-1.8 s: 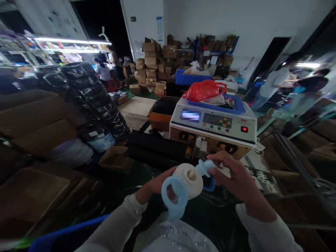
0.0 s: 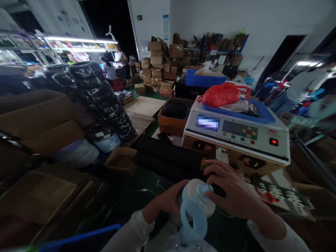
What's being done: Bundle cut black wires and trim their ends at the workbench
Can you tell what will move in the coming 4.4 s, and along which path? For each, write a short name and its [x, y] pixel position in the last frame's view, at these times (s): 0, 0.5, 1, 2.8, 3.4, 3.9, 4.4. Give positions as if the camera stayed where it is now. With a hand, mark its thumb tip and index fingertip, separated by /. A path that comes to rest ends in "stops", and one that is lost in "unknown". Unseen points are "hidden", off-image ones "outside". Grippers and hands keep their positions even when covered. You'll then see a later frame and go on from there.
clear water bottle with cream lid and blue handle: [196, 203] [151, 127] [176, 124] [179, 131] stops
small light blue bottle cap: [205, 190] [148, 113] [178, 113] [180, 123] stops
left hand: [188, 224]/[194, 181] [157, 136]/[154, 131] [177, 129]/[174, 118] [161, 132]/[157, 121] [174, 179]/[172, 173] [200, 203]/[202, 201] [212, 211]/[218, 200]
right hand: [205, 192]/[207, 189] [177, 210]/[166, 186] [159, 147]/[156, 156] unknown

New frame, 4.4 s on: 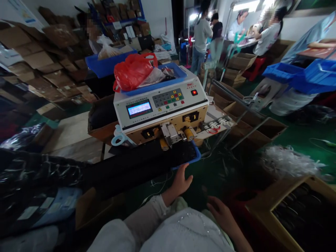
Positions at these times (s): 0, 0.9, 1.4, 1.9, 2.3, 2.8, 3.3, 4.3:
left hand: [190, 177]/[189, 165] [243, 232]/[239, 216] [301, 240]/[301, 236] unknown
right hand: [208, 204]/[206, 199] [280, 243]/[272, 231] outside unknown

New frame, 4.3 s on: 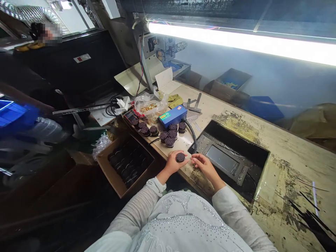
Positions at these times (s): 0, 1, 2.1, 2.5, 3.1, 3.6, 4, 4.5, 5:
left hand: [189, 160]/[186, 156] [189, 165]/[188, 155] [186, 164]/[188, 157] [188, 164]/[188, 156] [190, 164]/[188, 156] [188, 151]/[185, 146] [188, 161]/[190, 151] [189, 162]/[187, 156] [190, 167]/[188, 155]
right hand: [193, 159]/[191, 157] [182, 154]/[183, 155] [178, 162]/[182, 153] [182, 155]/[183, 152] [185, 151]/[186, 147] [183, 161]/[184, 150] [181, 165]/[179, 163] [193, 160]/[190, 155] [186, 155]/[184, 156]

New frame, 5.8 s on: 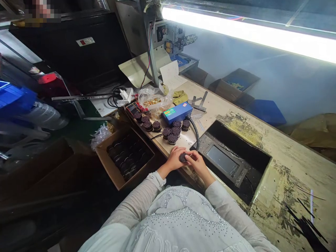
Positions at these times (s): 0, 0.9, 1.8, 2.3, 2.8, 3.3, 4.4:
banded bundle of cut black wires: [183, 158] [174, 152] [162, 156] [155, 159] [162, 167] [167, 164] [155, 166]
left hand: [190, 165]/[189, 155] [178, 149]/[178, 149] [166, 155]/[166, 151] [165, 160]/[162, 155] [170, 174]/[173, 161] [156, 169]/[164, 150] [165, 173]/[165, 166]
right hand: [186, 156]/[186, 155] [199, 151]/[198, 151] [184, 156]/[182, 155] [174, 159]/[174, 161] unknown

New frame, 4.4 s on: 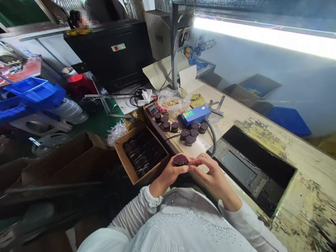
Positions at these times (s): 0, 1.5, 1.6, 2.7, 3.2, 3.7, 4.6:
banded bundle of cut black wires: [181, 162] [184, 164] [184, 164] [187, 164] stops
left hand: [191, 169]/[190, 163] [197, 172]/[191, 168] [196, 171]/[192, 167] [201, 175]/[196, 168] [202, 174]/[195, 165] [202, 171]/[194, 163] [202, 170]/[195, 164]
right hand: [191, 166]/[189, 167] [192, 167]/[192, 170] [192, 166]/[192, 170] [197, 170]/[198, 171] [193, 167]/[198, 170] [192, 165]/[196, 168] [203, 161]/[205, 164]

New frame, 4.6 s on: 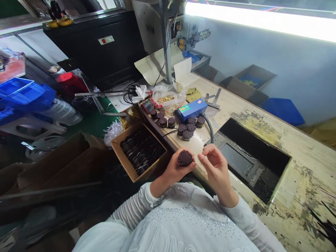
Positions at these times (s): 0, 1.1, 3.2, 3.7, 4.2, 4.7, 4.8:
banded bundle of cut black wires: [185, 159] [185, 158] [152, 173] [174, 164] [178, 167] stops
flat metal scraper: hidden [209, 146] hidden [240, 148] [232, 146] stops
left hand: [199, 164]/[192, 159] [196, 165]/[191, 159] [162, 178]/[157, 173] [186, 167]/[178, 162] [190, 170]/[182, 164] stops
right hand: [200, 155]/[202, 158] [212, 143]/[210, 141] unknown

